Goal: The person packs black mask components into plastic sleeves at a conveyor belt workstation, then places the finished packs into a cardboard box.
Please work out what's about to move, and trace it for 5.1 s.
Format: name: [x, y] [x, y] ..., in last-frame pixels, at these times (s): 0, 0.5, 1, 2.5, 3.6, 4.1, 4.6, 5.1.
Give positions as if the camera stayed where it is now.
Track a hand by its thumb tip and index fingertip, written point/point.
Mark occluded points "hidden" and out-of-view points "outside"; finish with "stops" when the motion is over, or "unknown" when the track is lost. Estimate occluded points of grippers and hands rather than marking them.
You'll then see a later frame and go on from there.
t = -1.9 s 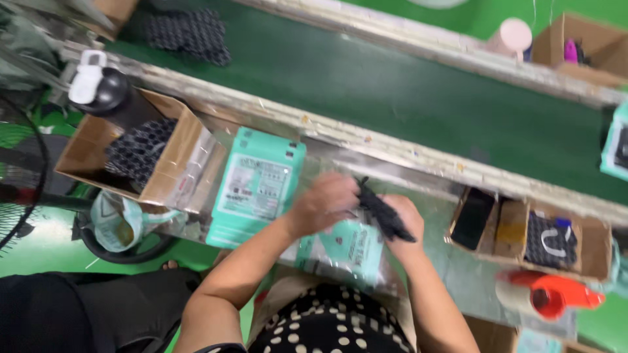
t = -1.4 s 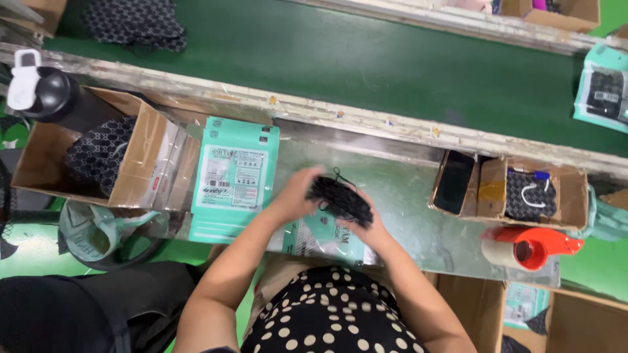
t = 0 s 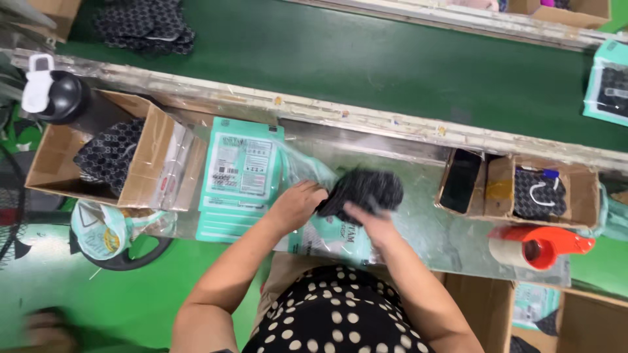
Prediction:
stack of black patterned masks: [363, 193] [356, 197] [319, 221] hidden hidden hidden hidden hidden
teal plastic sleeve: [299, 169] [305, 194] [320, 224] hidden hidden hidden hidden hidden
stack of black patterned masks: [145, 26] [145, 26] [145, 26] [230, 34] [361, 186] [368, 194] [356, 196] [361, 189]
teal plastic sleeve: [242, 165] [242, 165] [242, 165] [242, 165] [242, 165] [242, 165] [253, 156] [300, 179]
left hand: [316, 194]/[318, 192] [325, 200]/[323, 186] [321, 191]/[321, 190] [273, 81]/[244, 43] [340, 227]/[337, 169] [279, 156]/[282, 150] [269, 148]/[262, 141] [327, 203]/[331, 192]
right hand: [345, 209]/[347, 193] [340, 214]/[340, 203] [335, 223]/[333, 221] [447, 181]/[443, 178] [350, 217]/[381, 170] [354, 214]/[355, 198] [355, 211]/[360, 195] [340, 211]/[340, 201]

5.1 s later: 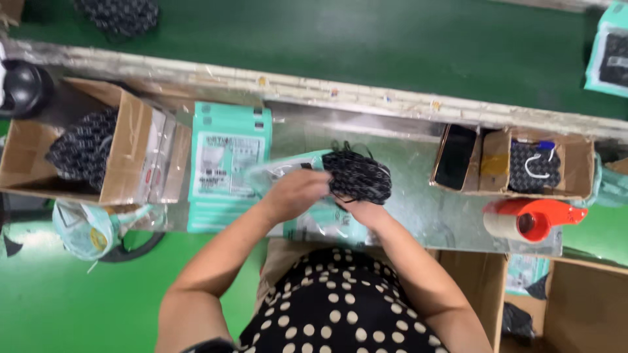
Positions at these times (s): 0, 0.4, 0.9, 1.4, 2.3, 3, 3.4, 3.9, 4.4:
stack of black patterned masks: [355, 176] [331, 179] [314, 204] [318, 210] hidden hidden hidden hidden hidden
teal plastic sleeve: [289, 175] [308, 201] [320, 200] [319, 207] hidden hidden hidden hidden hidden
stack of black patterned masks: [118, 16] [118, 16] [118, 16] [118, 16] [209, 4] [326, 182] [348, 180] [342, 192] [333, 185]
single black patterned mask: hidden hidden hidden hidden [202, 15] [202, 15] [202, 15] [284, 88] hidden
left hand: [321, 193]/[324, 180] [311, 167]/[310, 166] [328, 184]/[320, 175] [323, 185]/[315, 184] [237, 45]/[217, 15] [327, 207]/[315, 156] [284, 97]/[270, 67] [296, 123]/[292, 112] [305, 194]/[314, 166]
right hand: [335, 198]/[334, 188] [334, 209]/[329, 196] [340, 199]/[342, 184] [341, 195]/[344, 191] [360, 182]/[361, 166] [335, 205]/[352, 163] [351, 195]/[349, 184] [350, 192]/[360, 168] [329, 209]/[326, 182]

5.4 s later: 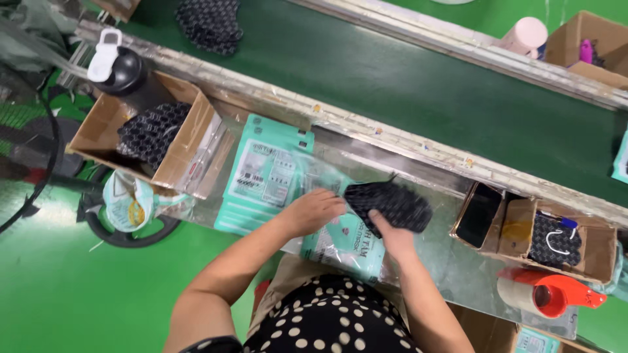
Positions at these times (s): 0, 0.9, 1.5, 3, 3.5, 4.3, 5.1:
stack of black patterned masks: [390, 206] [325, 232] [303, 264] outside hidden hidden hidden
teal plastic sleeve: [309, 178] [272, 264] [295, 265] [625, 147] hidden hidden hidden
stack of black patterned masks: [209, 24] [209, 24] [209, 24] [209, 24] [282, 40] [356, 209] [351, 208]
left hand: [332, 213]/[339, 209] [312, 219]/[307, 220] [321, 213]/[313, 211] [302, 146]/[289, 121] [303, 72]/[296, 45] [337, 223]/[345, 194] [336, 215]/[341, 176]
right hand: [370, 215]/[374, 208] [335, 232]/[328, 222] [351, 224]/[349, 214] [509, 203]/[501, 202] [376, 217]/[378, 206] [351, 238]/[377, 199] [353, 225]/[395, 196]

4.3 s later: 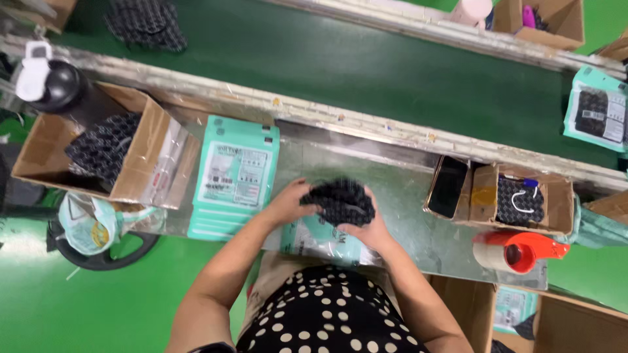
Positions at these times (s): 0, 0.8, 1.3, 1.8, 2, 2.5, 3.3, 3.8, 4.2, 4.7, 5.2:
stack of black patterned masks: [339, 202] [333, 201] [345, 214] [349, 214] [350, 199] [350, 200] [328, 222] [348, 223] [342, 222] [337, 207] hidden
teal plastic sleeve: [237, 165] [237, 165] [237, 165] [252, 180] [286, 179] [300, 203] [328, 221] [336, 222] [328, 211] [325, 197] [325, 192]
left hand: [322, 218]/[327, 187] [320, 211]/[320, 170] [265, 152]/[264, 139] [268, 165]/[256, 157] [301, 196]/[302, 189] [316, 190]/[312, 179] [327, 202]/[326, 194] [331, 195]/[335, 186] [317, 192]/[315, 180] [310, 177]/[308, 165] [326, 184]/[328, 162]
right hand: [339, 232]/[360, 187] [339, 217]/[377, 182] [346, 215]/[342, 200] [348, 223]/[350, 210] [341, 218]/[344, 209] [333, 221]/[334, 210] [347, 213]/[351, 193] [337, 200]/[339, 192] [335, 202]/[342, 198] [351, 190]/[353, 192] [358, 164]/[357, 156]

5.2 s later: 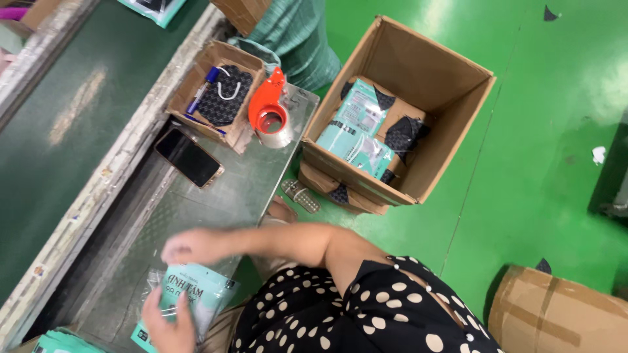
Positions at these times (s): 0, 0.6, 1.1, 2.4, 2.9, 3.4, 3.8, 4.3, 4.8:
teal plastic sleeve: [186, 306] [199, 330] [202, 323] outside stops
stack of black patterned masks: outside outside outside [185, 310] [209, 305] [215, 288] [195, 287] [188, 281] [210, 332]
teal plastic sleeve: [61, 344] [61, 344] [61, 344] [61, 344] [61, 344] outside outside outside outside
left hand: [183, 297]/[158, 291] [218, 294]/[200, 286] [116, 347]/[95, 345] [204, 327]/[164, 325] [218, 309]/[180, 303] outside [138, 337]/[132, 340] [166, 327]/[148, 325] [181, 311]/[181, 311]
right hand: [168, 261]/[162, 256] [207, 298]/[202, 297] [230, 268]/[226, 265] [217, 277]/[185, 279] [232, 294]/[206, 273] [236, 277]/[217, 268] [216, 293]/[196, 283] [211, 298]/[199, 294] [227, 315]/[223, 311]

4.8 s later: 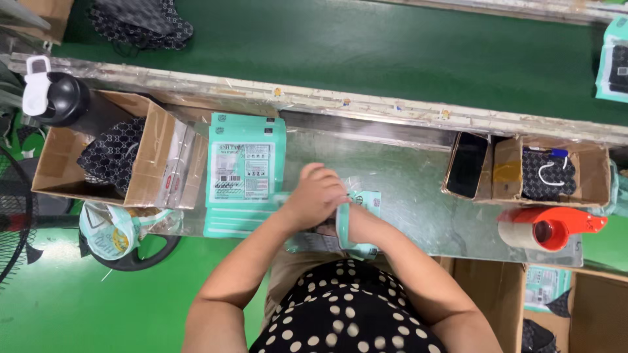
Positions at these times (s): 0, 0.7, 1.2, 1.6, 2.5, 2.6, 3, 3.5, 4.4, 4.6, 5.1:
stack of black patterned masks: [324, 222] [320, 225] [426, 130] hidden hidden hidden hidden hidden hidden hidden hidden
teal plastic sleeve: [322, 218] [327, 224] [436, 125] hidden hidden hidden hidden hidden hidden hidden hidden
stack of black patterned masks: [137, 24] [137, 24] [137, 24] [226, 15] [260, 26] [303, 58] [358, 137] [349, 175] [340, 183] [338, 188] [343, 185]
teal plastic sleeve: [246, 162] [246, 162] [246, 162] [246, 162] [246, 162] [246, 162] [246, 162] [246, 162] [239, 161] [239, 162] [266, 160]
left hand: [335, 191]/[334, 189] [330, 199]/[323, 196] [293, 161]/[287, 146] [265, 70]/[241, 31] [265, 67]/[268, 61] [296, 105]/[303, 98] [319, 167]/[287, 135] [336, 215]/[329, 158] [250, 141]/[239, 134] [247, 142]/[237, 138] [285, 163]/[280, 156]
right hand: [327, 224]/[326, 218] [339, 207]/[343, 204] [443, 160]/[447, 157] [357, 195]/[358, 183] [355, 181]/[363, 164] [355, 170]/[375, 144] [365, 174]/[371, 157] [343, 201]/[376, 157] [350, 198]/[350, 183] [351, 197]/[352, 183] [341, 201]/[341, 187]

